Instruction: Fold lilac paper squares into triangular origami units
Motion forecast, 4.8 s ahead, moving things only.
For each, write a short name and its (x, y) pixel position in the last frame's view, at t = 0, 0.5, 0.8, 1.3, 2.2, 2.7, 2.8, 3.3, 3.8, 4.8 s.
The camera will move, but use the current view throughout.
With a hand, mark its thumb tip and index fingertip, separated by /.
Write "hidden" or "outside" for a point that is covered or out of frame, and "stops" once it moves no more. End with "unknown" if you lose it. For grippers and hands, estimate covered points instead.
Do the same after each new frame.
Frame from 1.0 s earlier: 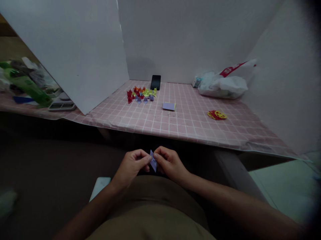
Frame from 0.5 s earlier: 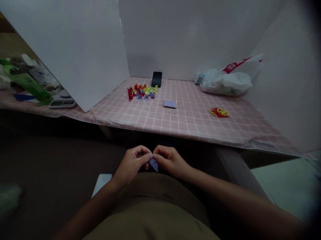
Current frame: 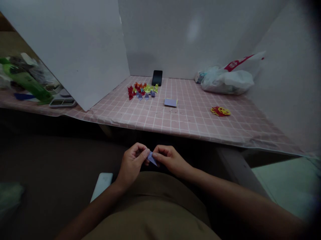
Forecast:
folded lilac paper: (152, 159) (151, 150) (154, 155) (154, 148) (153, 155) (153, 156) (153, 156) (153, 156) (152, 157) (155, 161)
left hand: (150, 150)/(148, 153) (147, 148)/(146, 152) (153, 154)/(152, 158) (154, 152)/(152, 155) (153, 152)/(152, 156) (153, 153)/(151, 157) (153, 153)/(151, 157) (154, 153)/(152, 157) (154, 153)/(153, 155) (158, 158)/(154, 163)
right hand: (151, 154)/(155, 160) (154, 149)/(158, 155) (155, 150)/(159, 155) (153, 150)/(158, 155) (153, 152)/(157, 158) stops

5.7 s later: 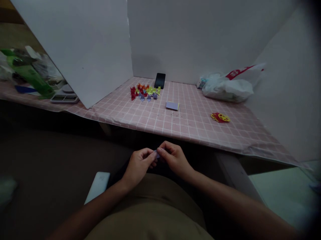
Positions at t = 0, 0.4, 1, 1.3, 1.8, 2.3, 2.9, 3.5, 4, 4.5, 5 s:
folded lilac paper: (157, 155) (158, 152) (158, 150) (157, 148) (154, 157) (156, 159) (155, 161) (151, 156) (154, 161) (155, 152) (157, 156)
left hand: (159, 153)/(159, 158) (156, 153)/(156, 159) (158, 155)/(156, 154) (155, 151)/(154, 151) (152, 152)/(151, 155) (153, 153)/(152, 155) (154, 153)/(153, 156) (149, 148)/(148, 152) (156, 157)/(152, 163) (154, 152)/(152, 159) (159, 154)/(157, 159)
right hand: (157, 149)/(160, 155) (159, 145)/(162, 152) (161, 143)/(164, 150) (160, 145)/(162, 150) (155, 152)/(157, 159) (155, 151)/(157, 160) (155, 154)/(159, 162) (151, 157)/(155, 163) (154, 162)/(160, 166) (156, 147)/(158, 153) (156, 151)/(160, 156)

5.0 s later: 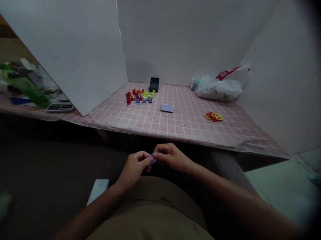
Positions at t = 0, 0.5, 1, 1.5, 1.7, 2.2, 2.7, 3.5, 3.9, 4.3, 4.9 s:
folded lilac paper: (153, 159) (153, 156) (155, 155) (154, 154) (155, 153) (155, 153) (149, 152) (152, 154) stops
left hand: (155, 157)/(154, 162) (155, 155)/(155, 160) (156, 155)/(154, 162) (154, 155)/(152, 163) (155, 155)/(153, 163) (155, 154)/(154, 161) (148, 151)/(149, 156) (152, 154)/(152, 155) (151, 155)/(150, 155) (149, 155)/(149, 155) (148, 154)/(146, 152)
right hand: (152, 155)/(156, 159) (152, 152)/(155, 155) (155, 149)/(157, 156) (153, 147)/(156, 152) (153, 149)/(157, 155) (153, 149)/(157, 155) (151, 153)/(153, 156) (151, 154)/(155, 157) (151, 156)/(154, 155) (153, 156)/(153, 156) (152, 153)/(153, 153)

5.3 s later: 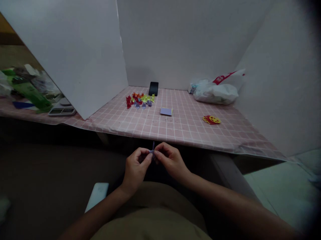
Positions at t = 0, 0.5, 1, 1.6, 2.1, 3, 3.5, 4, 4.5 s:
folded lilac paper: (152, 153) (152, 152) (154, 153) (158, 153) (159, 153) (154, 152) (151, 155) (151, 160) (150, 158)
left hand: (152, 154)/(152, 155) (152, 154)/(151, 152) (151, 155)/(148, 150) (156, 157)/(155, 162) (156, 157)/(156, 163) (151, 156)/(150, 155) (151, 157)/(151, 157) (150, 157)/(150, 157) (148, 155)/(146, 154)

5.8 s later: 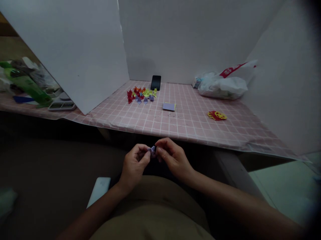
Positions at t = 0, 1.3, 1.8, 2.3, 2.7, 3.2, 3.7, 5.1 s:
left hand: (151, 152)/(150, 151) (149, 155)/(150, 156) (150, 155)/(151, 158) (150, 155)/(150, 157) (152, 155)/(152, 156) (151, 154)/(149, 154) (155, 153)/(153, 154) (152, 160)/(150, 168)
right hand: (157, 149)/(154, 148) (154, 152)/(156, 154) (155, 152)/(157, 154) (155, 150)/(157, 154) (155, 152)/(157, 156) (154, 153)/(158, 159) (156, 150)/(159, 157) (152, 166)/(155, 172)

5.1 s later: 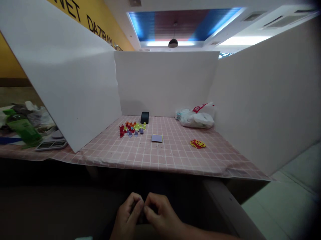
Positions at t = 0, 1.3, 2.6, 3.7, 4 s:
folded lilac paper: hidden (150, 204) (144, 205) (146, 199) (146, 197)
left hand: (143, 199)/(142, 211) (149, 200)/(148, 212) (144, 196)/(143, 207) (145, 197)/(143, 198) (144, 199)/(145, 204)
right hand: (144, 208)/(148, 216) (147, 191)/(154, 203) (141, 208)/(152, 213) (145, 199)/(148, 202) (147, 201)/(150, 206)

